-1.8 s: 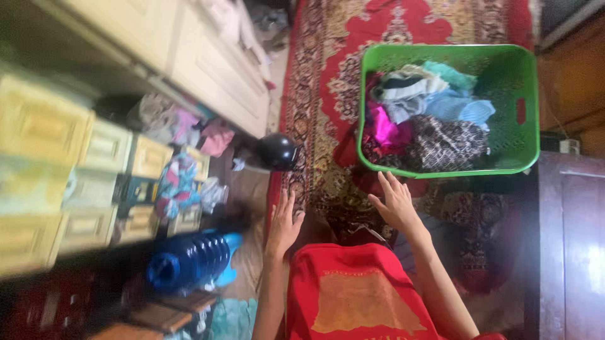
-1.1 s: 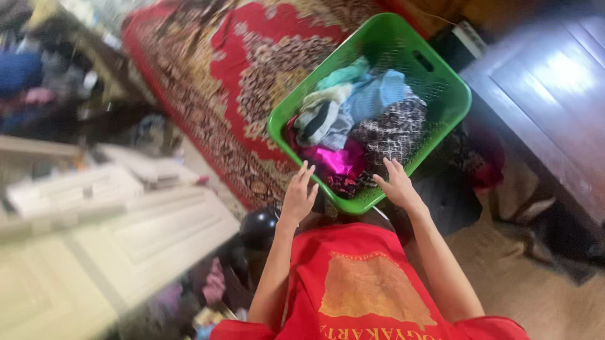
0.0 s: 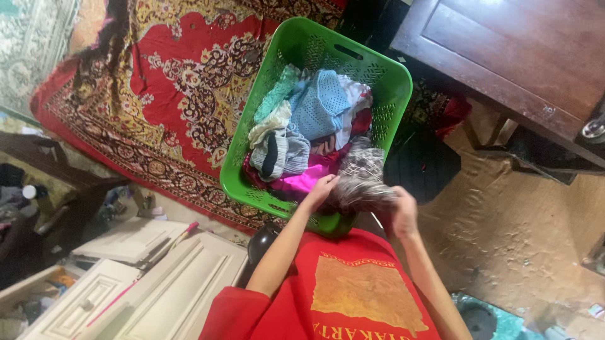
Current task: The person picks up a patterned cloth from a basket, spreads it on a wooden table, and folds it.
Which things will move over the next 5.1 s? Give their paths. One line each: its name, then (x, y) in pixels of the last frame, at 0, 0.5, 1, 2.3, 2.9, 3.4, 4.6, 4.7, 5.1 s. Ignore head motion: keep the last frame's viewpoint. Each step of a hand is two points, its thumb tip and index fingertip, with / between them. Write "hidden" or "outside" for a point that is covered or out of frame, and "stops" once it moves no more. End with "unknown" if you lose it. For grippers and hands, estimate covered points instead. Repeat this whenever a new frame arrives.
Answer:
black and white patterned shirt: (362, 181) (391, 225) outside outside outside outside outside outside outside
left hand: (347, 170)/(348, 179) (347, 200)/(347, 193) (391, 236)/(394, 236) outside outside outside/(600, 85) (530, 9)/(523, 8) (508, 5)/outside (501, 30)/(495, 9)
right hand: (392, 195)/(383, 193) (388, 249)/(401, 239) (481, 288)/(476, 279) outside outside outside outside outside (560, 52)/(576, 37)

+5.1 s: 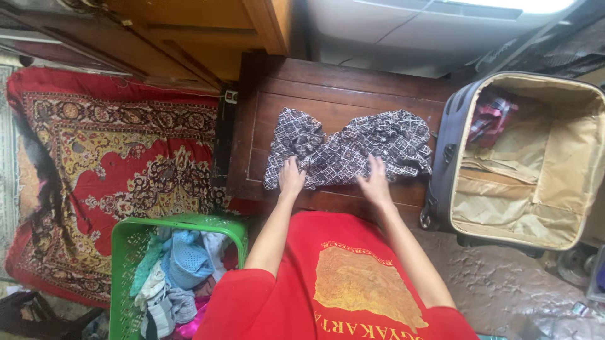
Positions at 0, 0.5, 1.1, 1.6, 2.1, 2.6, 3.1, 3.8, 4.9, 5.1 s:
black and white patterned shirt: (348, 151) (349, 146) (339, 150) (342, 146) (349, 149) (343, 123) (339, 140) (347, 143) stops
left hand: (306, 169)/(296, 154) (277, 140)/(277, 142) (285, 162)/(279, 146) (321, 168)/(327, 154) (315, 159)/(323, 143) (284, 154)/(281, 143) (303, 183)/(298, 168) (300, 169)/(295, 162) (355, 171)/(358, 156) (370, 180)/(376, 163)
right hand: (359, 176)/(372, 156) (380, 150)/(381, 147) (373, 176)/(381, 159) (369, 179)/(371, 176) (395, 184)/(402, 186) (390, 183)/(398, 176) (373, 195)/(383, 184) (398, 201)/(403, 196) (391, 194)/(393, 189) (384, 199)/(386, 192)

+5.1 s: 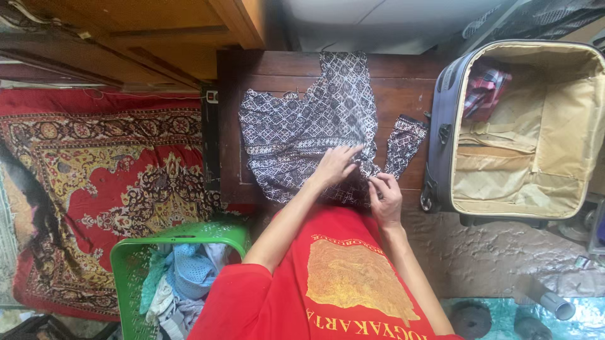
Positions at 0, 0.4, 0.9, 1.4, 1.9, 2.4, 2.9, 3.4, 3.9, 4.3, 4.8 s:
black and white patterned shirt: (323, 132) (333, 142) (343, 149) (362, 168) (351, 173) stops
left hand: (355, 167)/(359, 148) (351, 188)/(343, 188) (380, 179)/(380, 180) (415, 204)/(418, 198) (400, 208)/(399, 204) (402, 208)/(403, 201) (405, 199)/(408, 193) (402, 203)/(401, 198) (409, 207)/(402, 199) (404, 203)/(400, 198) (400, 202)/(396, 199)
right hand: (371, 184)/(372, 177) (384, 185)/(383, 179) (402, 204)/(404, 196) (443, 207)/(436, 204) (410, 205)/(407, 198) (408, 198)/(403, 195) (409, 197)/(413, 189) (412, 199)/(411, 194) stops

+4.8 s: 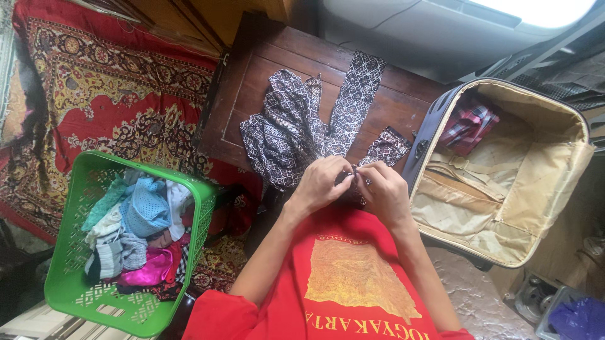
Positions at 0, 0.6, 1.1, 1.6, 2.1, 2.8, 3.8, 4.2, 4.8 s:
left hand: (350, 178)/(347, 173) (348, 179)/(347, 173) (348, 178)/(351, 169) (349, 174)/(344, 170) (349, 175)/(345, 171) (327, 151)/(323, 150) (351, 179)/(346, 178) (349, 182)/(350, 177) (353, 183)/(354, 174)
right hand: (358, 177)/(360, 171) (354, 179)/(358, 179) (354, 177)/(359, 176) (359, 171)/(359, 170) (358, 171)/(356, 172) (345, 184)/(348, 180) (360, 187)/(359, 182) stops

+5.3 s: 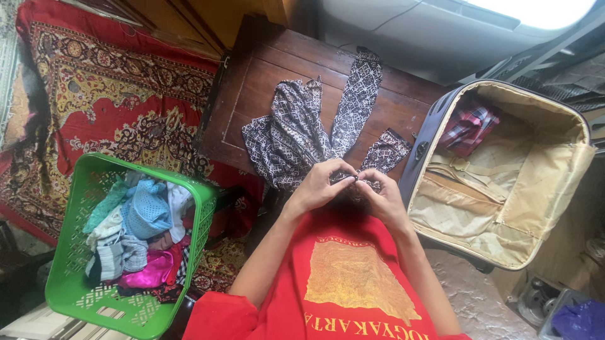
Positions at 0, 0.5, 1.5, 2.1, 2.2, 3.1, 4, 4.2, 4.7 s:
black and white patterned shirt: (316, 142) (316, 142) (323, 142) (331, 152) (331, 148) stops
left hand: (351, 181)/(353, 174) (352, 178)/(351, 172) (345, 162)/(343, 161) (317, 139)/(312, 132) (323, 147)/(320, 131) (356, 185)/(354, 178) stops
right hand: (358, 184)/(358, 183) (363, 181)/(363, 182) (358, 195)/(362, 184) (359, 195)/(361, 191) (363, 193)/(365, 188) (363, 189)/(363, 180) (363, 188)/(364, 181) (364, 188)/(366, 181) (374, 178)/(373, 178)

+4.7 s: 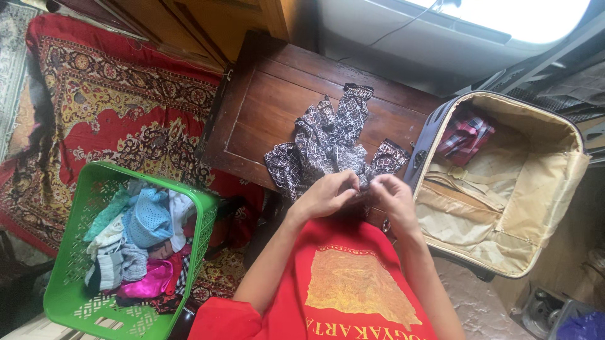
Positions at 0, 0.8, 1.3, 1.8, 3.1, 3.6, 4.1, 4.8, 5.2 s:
left hand: (355, 192)/(354, 184) (336, 179)/(332, 177) (347, 195)/(353, 184) (357, 190)/(353, 183) (347, 181)/(350, 179) (353, 184)/(355, 179) (351, 179)/(352, 174) (352, 192)/(353, 185) (353, 190)/(356, 185)
right hand: (373, 185)/(372, 185) (354, 196)/(355, 188) (358, 195)/(356, 192) (362, 188)/(363, 183) (364, 193)/(363, 188) (359, 190)/(362, 188) (361, 185)/(361, 183) (360, 192)/(360, 185) (358, 193)/(361, 188)

